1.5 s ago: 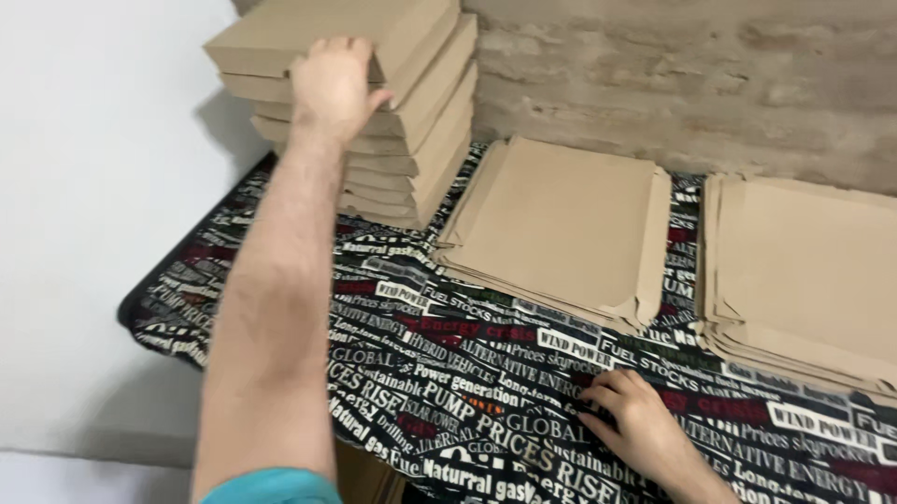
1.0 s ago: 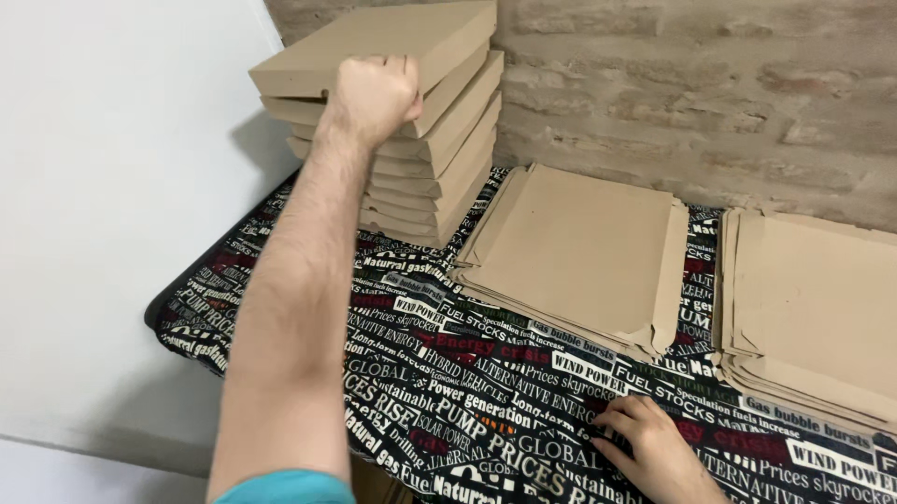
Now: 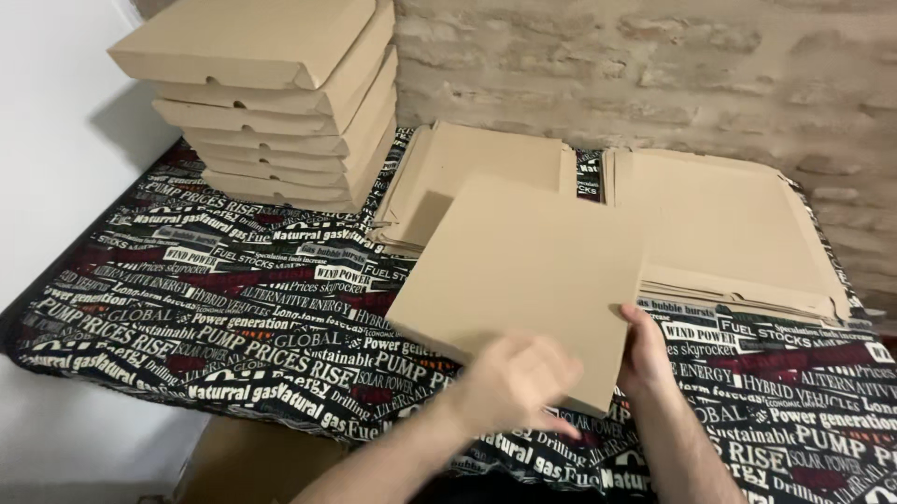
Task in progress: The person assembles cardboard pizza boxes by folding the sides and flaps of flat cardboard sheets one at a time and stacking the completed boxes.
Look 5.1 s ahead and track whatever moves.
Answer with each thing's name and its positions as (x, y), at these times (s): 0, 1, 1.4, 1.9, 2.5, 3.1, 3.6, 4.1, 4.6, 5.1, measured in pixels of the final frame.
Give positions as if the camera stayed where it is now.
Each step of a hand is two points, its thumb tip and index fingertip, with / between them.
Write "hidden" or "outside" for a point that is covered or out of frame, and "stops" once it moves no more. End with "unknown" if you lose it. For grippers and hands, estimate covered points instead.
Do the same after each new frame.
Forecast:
brown cardboard pizza box lid: (526, 287) (488, 282) (529, 260) (866, 260) (783, 323) stops
brown cardboard pizza box base: hidden hidden hidden (489, 300) (476, 301) (530, 275) (529, 272) (528, 270) (479, 270) (529, 258)
left hand: (579, 425)/(573, 360) (392, 283)/(376, 260) (412, 290)/(391, 244) (519, 409)/(516, 364) (506, 403)/(507, 423) (461, 372)/(460, 361) (464, 369)/(463, 368) (450, 369)/(453, 369) (340, 345)/(338, 346) (377, 324)/(364, 305)
right hand: (619, 306)/(609, 305) (584, 307)/(598, 292) (621, 311)/(630, 287) (853, 389)/(874, 410) (593, 358)/(569, 340) (500, 355)/(489, 344) (499, 357)/(482, 342) (505, 347)/(485, 338) (582, 313)/(581, 305) (539, 345)/(516, 344)

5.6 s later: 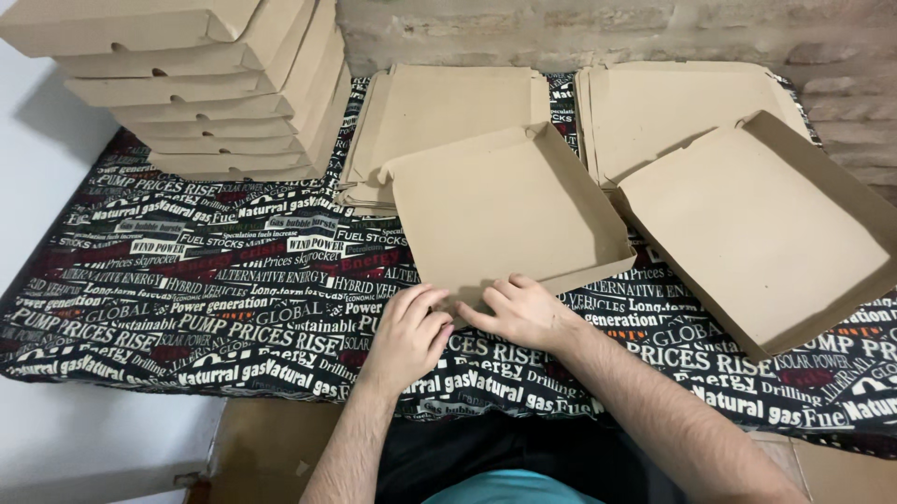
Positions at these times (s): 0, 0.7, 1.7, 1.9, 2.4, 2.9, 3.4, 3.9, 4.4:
brown cardboard pizza box base: (502, 220) (460, 221) (491, 217) (489, 215) (436, 227) (458, 228) (504, 219) stops
left hand: (454, 324)/(447, 319) (349, 303)/(350, 313) (460, 333)/(454, 324) (453, 329)/(449, 326) (312, 322)/(313, 323) (274, 309)/(272, 289) (457, 328)/(452, 318) stops
right hand: (478, 310)/(465, 307) (535, 254)/(534, 250) (470, 323)/(463, 317) (472, 316)/(468, 312) (549, 252)/(558, 236) (514, 293)/(509, 293) (471, 313)/(467, 306) (472, 313)/(467, 311) (471, 316)/(472, 315)

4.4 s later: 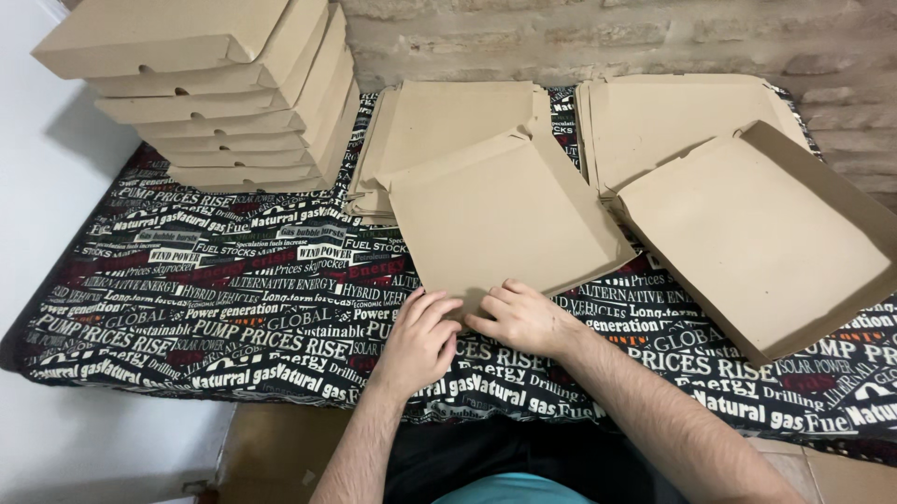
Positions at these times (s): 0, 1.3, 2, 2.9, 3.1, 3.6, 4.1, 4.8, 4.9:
brown cardboard pizza box base: (502, 224) (499, 219) (486, 212) (551, 59) (533, 80) (452, 136) (450, 148) (435, 139) (435, 139)
left hand: (456, 333)/(458, 329) (463, 338)/(460, 335) (392, 313)/(387, 313) (400, 305)/(392, 307) (403, 306)/(399, 311) (408, 308)/(405, 315) (410, 311)/(408, 319) stops
right hand: (475, 321)/(475, 320) (468, 322)/(480, 320) (522, 265)/(519, 262) (630, 103)/(627, 139) (587, 118)/(602, 130) (489, 198)/(491, 205) (460, 207)/(457, 212) (426, 197)/(416, 219) (413, 205)/(414, 205)

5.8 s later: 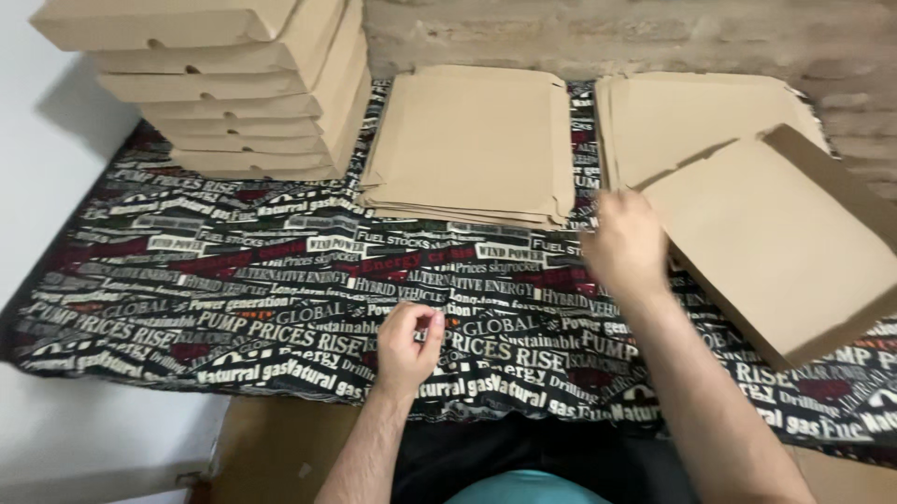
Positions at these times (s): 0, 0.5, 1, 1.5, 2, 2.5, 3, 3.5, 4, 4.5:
brown cardboard pizza box lid: (774, 245) (796, 234) (517, 217) (535, 216) (529, 220) (473, 238) (510, 202) (545, 214) (535, 217) (485, 229)
left hand: (441, 311)/(436, 315) (440, 312)/(436, 315) (463, 317)/(457, 301) (470, 321)/(468, 317) (443, 318)/(448, 320) (337, 310)/(338, 307) (349, 288)/(326, 268) (478, 325)/(476, 309) (463, 321)/(461, 320) (342, 312)/(342, 308)
right hand: (580, 233)/(596, 206) (703, 262)/(699, 263) (556, 285)/(564, 285) (486, 314)/(498, 310) (508, 288)/(515, 285) (579, 265)/(572, 230) (565, 272)/(562, 270) (522, 297)/(500, 302) (530, 280)/(510, 281) (570, 252)/(616, 208)

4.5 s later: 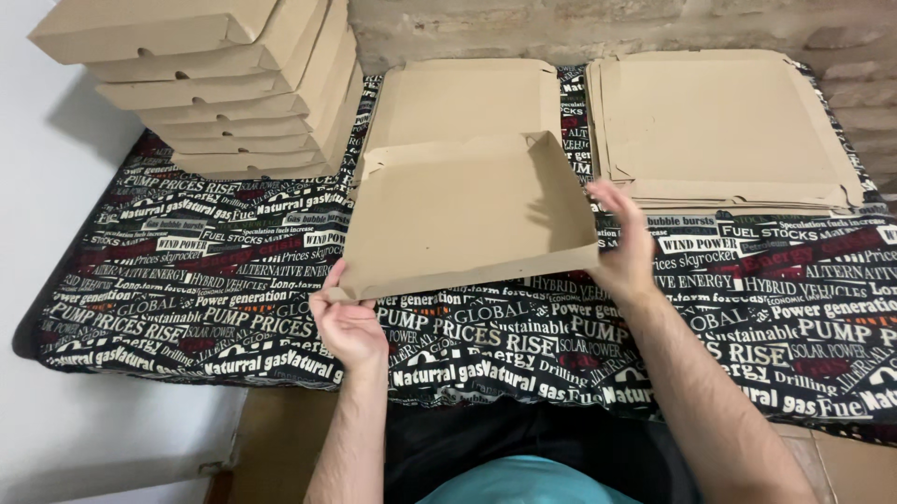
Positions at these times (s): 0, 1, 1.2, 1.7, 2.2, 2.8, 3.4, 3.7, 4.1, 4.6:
brown cardboard pizza box lid: (465, 217) (532, 202) (532, 203) (528, 206) (476, 220) (548, 193) (530, 205) (531, 207) (531, 205) (581, 167)
left hand: (337, 304)/(337, 300) (470, 312)/(470, 301) (470, 309)/(467, 298) (459, 310)/(458, 309) (341, 303)/(346, 302) (395, 284)/(380, 266) (460, 309)/(458, 301) (454, 305)/(453, 302) (440, 303)/(437, 302) (441, 302)/(431, 289)
right hand: (558, 238)/(601, 191) (504, 289)/(480, 283) (502, 289)/(480, 284) (506, 283)/(485, 276) (573, 234)/(596, 217) (513, 277)/(496, 281) (490, 297)/(483, 294) (494, 292)/(479, 286) (534, 281)/(533, 275) (648, 189)/(639, 175)

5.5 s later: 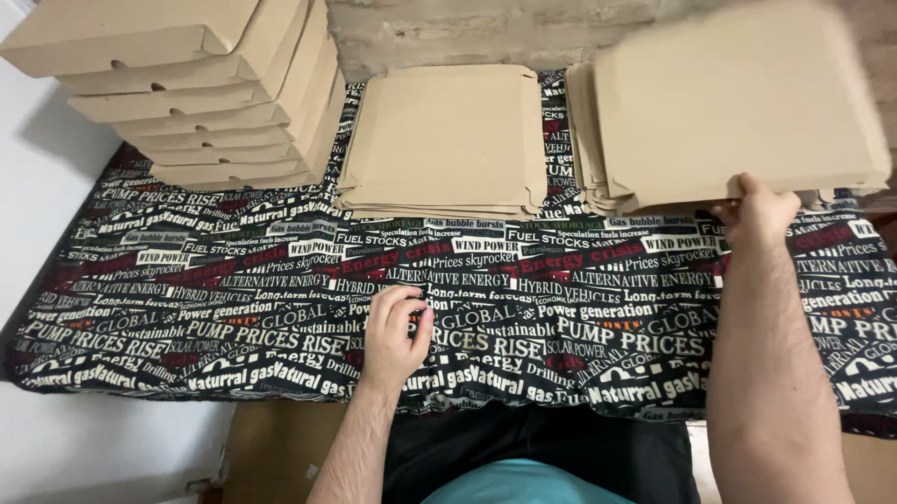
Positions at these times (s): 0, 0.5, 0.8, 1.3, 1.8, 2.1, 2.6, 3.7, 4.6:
brown cardboard pizza box lid: (736, 105) (705, 126) (694, 125) (675, 122) stops
closed brown cardboard pizza box: (137, 25) (137, 25) (137, 25) (137, 25) (137, 25) outside outside outside (492, 250)
left hand: (430, 309)/(425, 305) (429, 310)/(426, 306) (429, 311)/(426, 307) (427, 303)/(423, 301) (249, 109)/(246, 82) (216, 73)/(178, 26) (207, 41)/(217, 15) (232, 75)/(230, 36) (580, 412)/(564, 333)
right hand: (742, 174)/(753, 183) (731, 177)/(730, 184) (734, 166)/(725, 190) (612, 206)/(631, 173) (577, 222)/(589, 227) (580, 229)/(594, 234) (577, 236)/(587, 235) (577, 237)/(585, 234) (590, 233)/(582, 222)

